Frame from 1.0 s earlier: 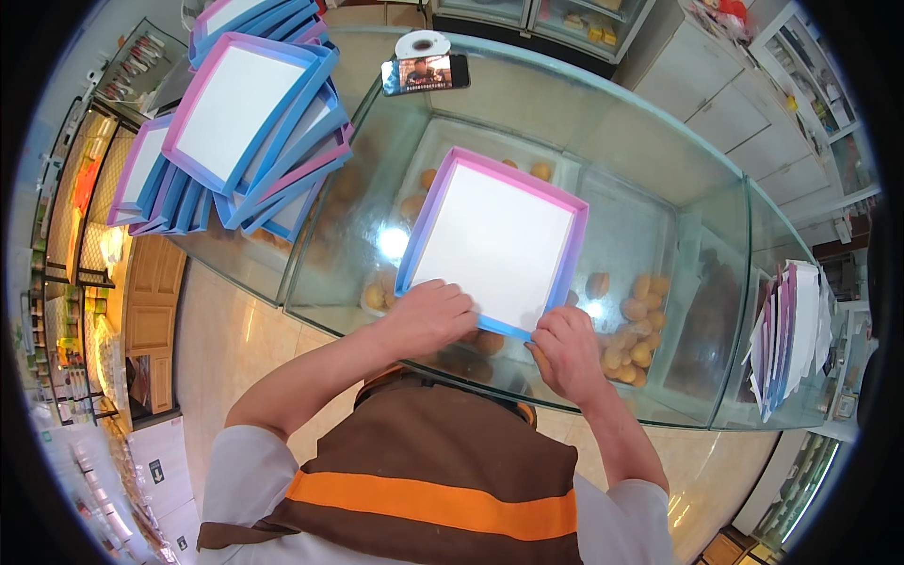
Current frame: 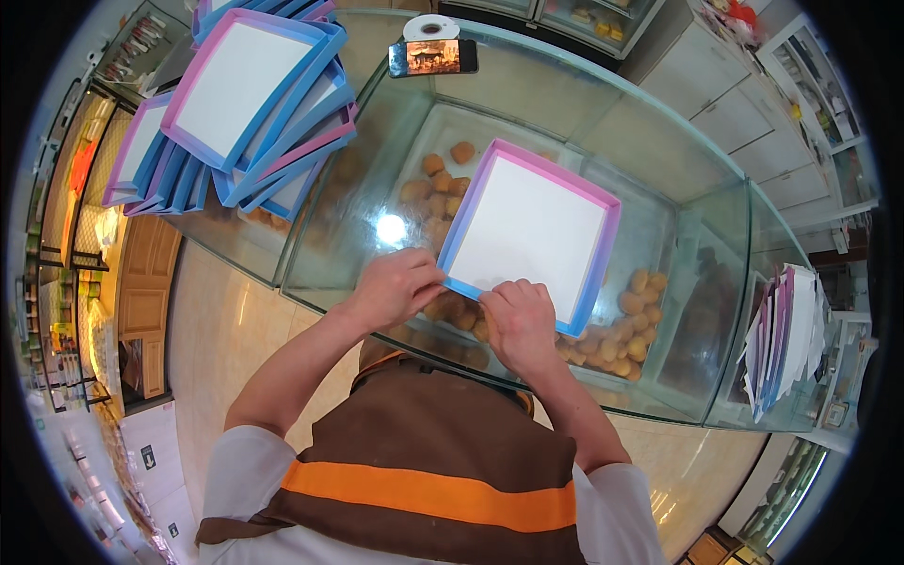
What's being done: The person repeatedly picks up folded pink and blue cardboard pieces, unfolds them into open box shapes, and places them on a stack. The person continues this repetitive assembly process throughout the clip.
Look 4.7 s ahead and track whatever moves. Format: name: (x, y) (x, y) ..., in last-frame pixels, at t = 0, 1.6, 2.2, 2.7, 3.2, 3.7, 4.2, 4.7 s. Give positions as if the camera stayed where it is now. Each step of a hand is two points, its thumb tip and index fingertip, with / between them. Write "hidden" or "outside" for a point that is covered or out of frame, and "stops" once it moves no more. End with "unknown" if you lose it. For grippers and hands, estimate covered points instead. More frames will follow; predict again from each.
pink and blue cardboard tray: (531, 236) (532, 242) (546, 214) (75, 100) (141, 133) (133, 135) stops
pink and blue SWEET box blank: (801, 325) (801, 325) (801, 325) (801, 325) (801, 325) (801, 325) (801, 309) (804, 305)
left hand: (439, 290)/(438, 280) (456, 308)/(451, 304) (436, 308)/(438, 304) (107, 141)/(108, 152) (138, 155)/(134, 162) (172, 210)/(166, 180) unknown
right hand: (489, 309)/(485, 300) (571, 340)/(568, 336) (602, 332)/(602, 317) (591, 317)/(608, 292) (590, 317)/(603, 293) (615, 308)/(636, 286) (785, 318)/(795, 326) (798, 336)/(799, 334)

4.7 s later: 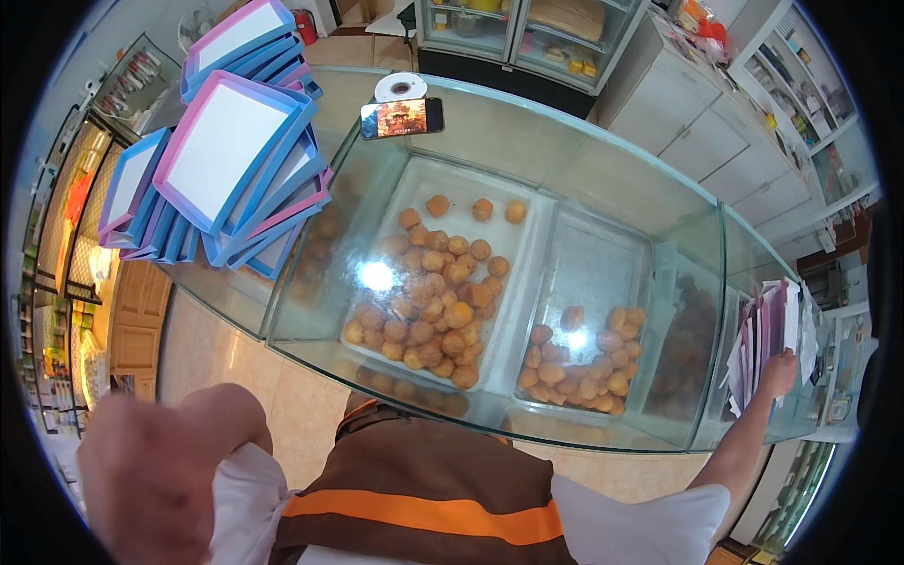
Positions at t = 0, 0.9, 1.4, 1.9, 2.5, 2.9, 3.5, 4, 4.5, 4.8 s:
pink and blue SWEET box blank: (788, 325) (659, 289) (659, 292) (668, 290) (671, 293) (678, 292) (705, 235) (436, 363) (396, 495) (391, 450)
right hand: (784, 356)/(786, 353) (621, 327)/(630, 327) (622, 334)/(628, 330) (640, 334)/(646, 335) (645, 338)/(647, 334) (685, 326)/(685, 333) (764, 375)/(760, 351) (645, 341)/(632, 297) (653, 383)/(560, 368) (669, 371)/(606, 333)

